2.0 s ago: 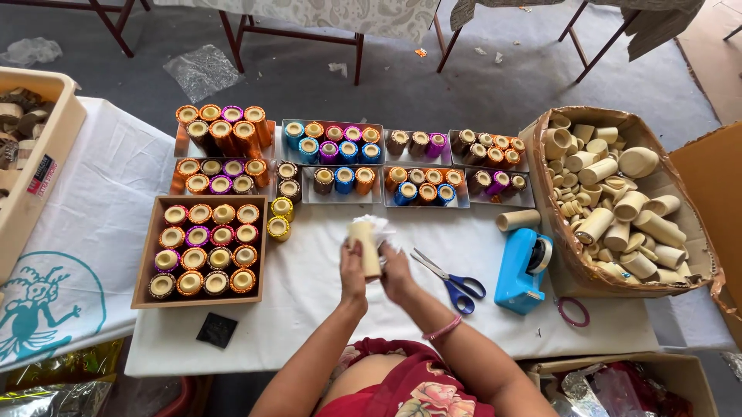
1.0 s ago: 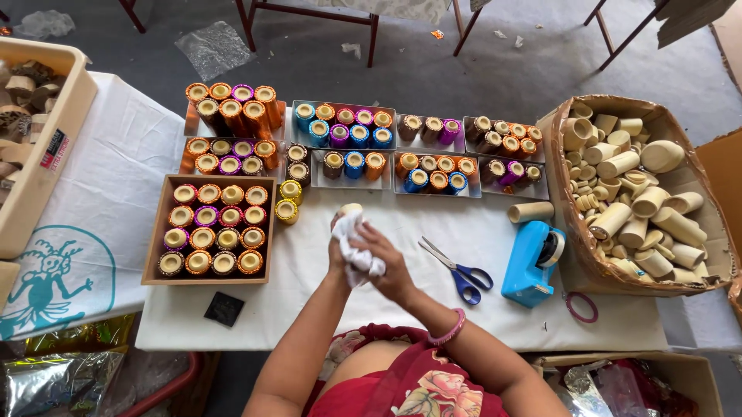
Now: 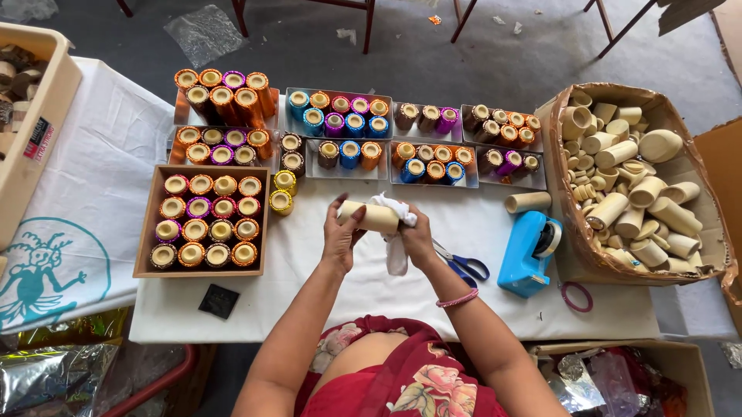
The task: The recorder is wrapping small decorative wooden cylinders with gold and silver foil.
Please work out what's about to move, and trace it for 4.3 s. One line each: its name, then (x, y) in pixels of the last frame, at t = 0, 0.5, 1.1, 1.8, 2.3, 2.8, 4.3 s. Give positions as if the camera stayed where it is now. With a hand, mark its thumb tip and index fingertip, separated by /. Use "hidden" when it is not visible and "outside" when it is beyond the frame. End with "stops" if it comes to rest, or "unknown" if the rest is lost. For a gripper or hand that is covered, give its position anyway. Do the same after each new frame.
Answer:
pale wooden cylinder: (368, 217) (373, 221) (376, 232) (379, 244) (390, 248) (362, 237) (390, 236)
white cloth: (397, 228) (398, 227) (385, 228) (397, 242) (412, 220) (374, 228) (401, 206)
left hand: (360, 208)/(348, 199) (380, 230)/(365, 217) (355, 221)/(359, 227) (382, 258)/(381, 250) (378, 240)/(385, 235) (373, 235)/(368, 235) (404, 257)/(387, 224)
right hand: (394, 221)/(390, 202) (396, 214)/(394, 202) (368, 238)/(358, 213) (391, 224)/(390, 225) (395, 206)/(397, 207) (365, 226)/(376, 211) (395, 202)/(396, 199)

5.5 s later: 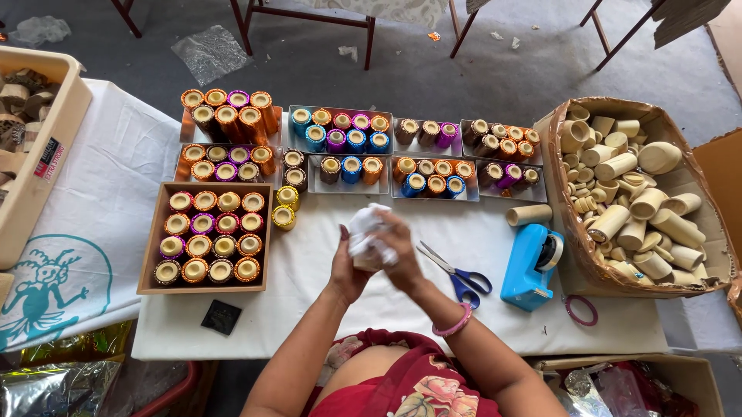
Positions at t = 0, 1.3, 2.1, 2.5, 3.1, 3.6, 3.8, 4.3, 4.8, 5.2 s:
pale wooden cylinder: (364, 259) (388, 257) (385, 264) (384, 268) (377, 260) (366, 244) (365, 238) (362, 221) (379, 232) (376, 228)
white cloth: (369, 233) (385, 217) (372, 232) (394, 225) (379, 227) (380, 225) (374, 226) (379, 248) (403, 206) (382, 208)
left hand: (347, 233)/(371, 226) (386, 250)/(389, 234) (361, 238)/(376, 235) (378, 250)/(393, 244) (362, 241)/(380, 234) (357, 228)/(375, 226) (368, 233)/(379, 227) (361, 224)/(339, 207) (377, 223)/(363, 215) (373, 224)/(385, 227)
right hand: (375, 236)/(379, 228) (383, 216)/(392, 217) (356, 241)/(363, 227) (401, 213)/(397, 217) (381, 220)/(382, 219) (378, 242)/(381, 229) (366, 242)/(369, 226) (367, 235)/(386, 220) (396, 210)/(399, 201) (374, 229)/(370, 211)

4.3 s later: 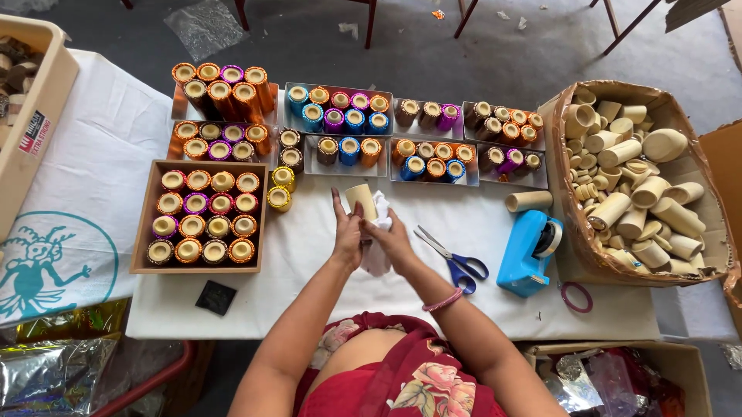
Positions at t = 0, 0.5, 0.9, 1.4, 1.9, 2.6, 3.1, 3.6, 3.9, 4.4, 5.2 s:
pale wooden cylinder: (362, 206) (379, 218) (376, 213) (372, 208) (368, 202) (382, 201) (341, 204) (389, 208) (373, 205) (375, 210) (377, 217)
white cloth: (378, 234) (404, 191) (382, 193) (373, 192) (381, 193) (384, 228) (374, 218) (400, 247) (400, 230) (376, 224) (414, 208)
left hand: (360, 209)/(338, 191) (377, 208)/(362, 199) (372, 209)/(385, 213) (361, 208)/(375, 207) (383, 223)/(373, 205) (369, 206)/(369, 190) (344, 191)/(350, 197) (390, 223)/(379, 199) (378, 210)/(367, 192) (371, 214)/(371, 211) (382, 231)/(361, 219)
right hand: (366, 220)/(386, 205) (396, 195)/(400, 186) (374, 214)/(369, 196) (359, 212)/(362, 198) (387, 205)/(388, 196) (385, 215)/(390, 197) (382, 236)/(369, 228) (404, 208)/(395, 204) (400, 207)/(395, 196) (374, 241)/(373, 200) (415, 197)/(416, 183)

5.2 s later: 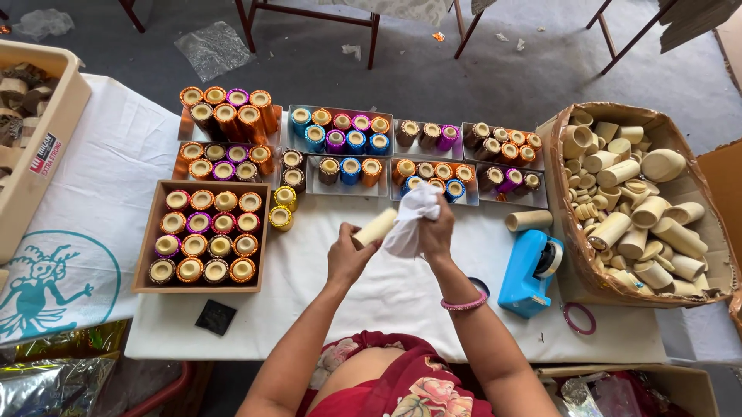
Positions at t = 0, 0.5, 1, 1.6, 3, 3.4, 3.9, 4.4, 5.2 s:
pale wooden cylinder: (376, 228) (377, 230) (378, 232) (372, 223) (372, 240) (379, 228) (378, 223) (377, 218) (355, 217)
white cloth: (412, 220) (368, 237) (398, 220) (418, 206) (400, 218) (408, 218) (369, 241) (406, 219) (376, 254)
left hand: (380, 243)/(360, 231) (364, 229)/(360, 227) (361, 218)/(358, 218) (365, 227)/(360, 213) (352, 226)/(353, 228) (371, 241)/(371, 217) (360, 229)/(372, 231) (380, 230)/(363, 201) (353, 214)/(354, 206)
right hand: (413, 209)/(414, 195) (371, 250)/(375, 224) (409, 209)/(375, 222) (398, 219)/(403, 213) (386, 227)/(384, 219) (395, 218)/(395, 215) (365, 256)/(366, 224) (388, 220)/(388, 212) (371, 270)/(375, 247)

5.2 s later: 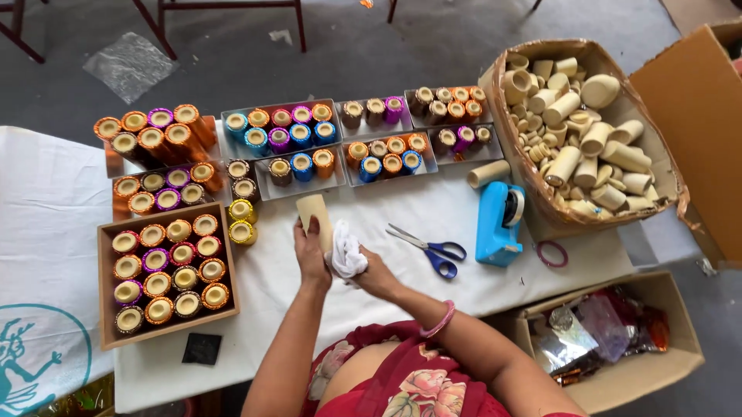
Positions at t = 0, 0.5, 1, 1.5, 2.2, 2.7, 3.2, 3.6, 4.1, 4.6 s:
pale wooden cylinder: (314, 221) (341, 225) (328, 235) (332, 238) (303, 243) (325, 237) (336, 252) (290, 245) (340, 259) (343, 232)
white cloth: (345, 251) (449, 198) stops
orange and silver foil sheet: hidden hidden hidden hidden (606, 309) (630, 273) (477, 190) (340, 241) (341, 248) (334, 239)
left hand: (311, 219)/(311, 209) (347, 240)/(340, 215) (323, 248)/(323, 234) (324, 256)/(324, 243) (302, 256)/(301, 242) (324, 258)/(318, 240) (341, 262)/(324, 246) (303, 255)/(286, 240) (331, 281)/(336, 247) (330, 290)/(306, 259)
right hand: (342, 270)/(343, 246) (501, 223)/(526, 201) (649, 340)/(663, 347) (583, 320)/(591, 319) (609, 318)/(619, 309) (644, 276)/(653, 278) (445, 218)/(450, 214) (348, 284)/(336, 279) (385, 278)/(374, 266) (353, 249)/(352, 225)

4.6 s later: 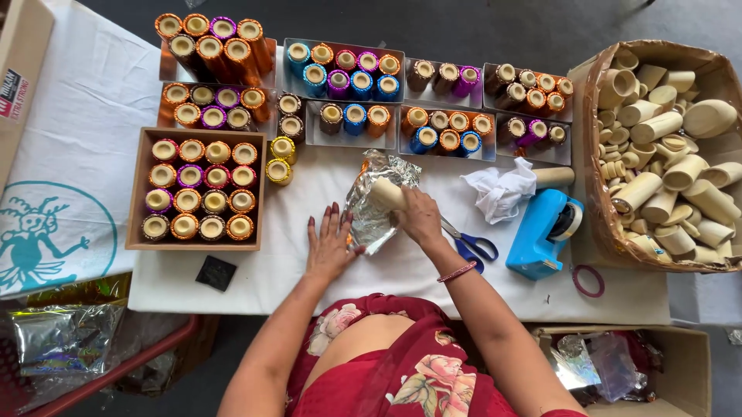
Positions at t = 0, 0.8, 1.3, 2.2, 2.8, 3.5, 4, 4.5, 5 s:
pale wooden cylinder: (391, 195) (383, 220) (381, 223) (386, 221) (384, 218) (377, 216) (382, 217) (392, 225) (393, 223)
left hand: (364, 247)/(348, 212) (357, 250)/(354, 225) (350, 238)/(351, 212) (371, 222)/(370, 209) (376, 213)/(368, 212) (363, 222)/(365, 213) (373, 225)/(375, 214) (375, 238)/(379, 216) (376, 235)/(378, 214)
right hand: (396, 214)/(401, 190) (392, 236)/(392, 208) (386, 239)/(391, 213) (407, 220)/(408, 220) (391, 234)/(388, 216) (388, 227)/(382, 209) (381, 227)/(382, 203) (403, 193)/(406, 175) (412, 194)/(415, 177)

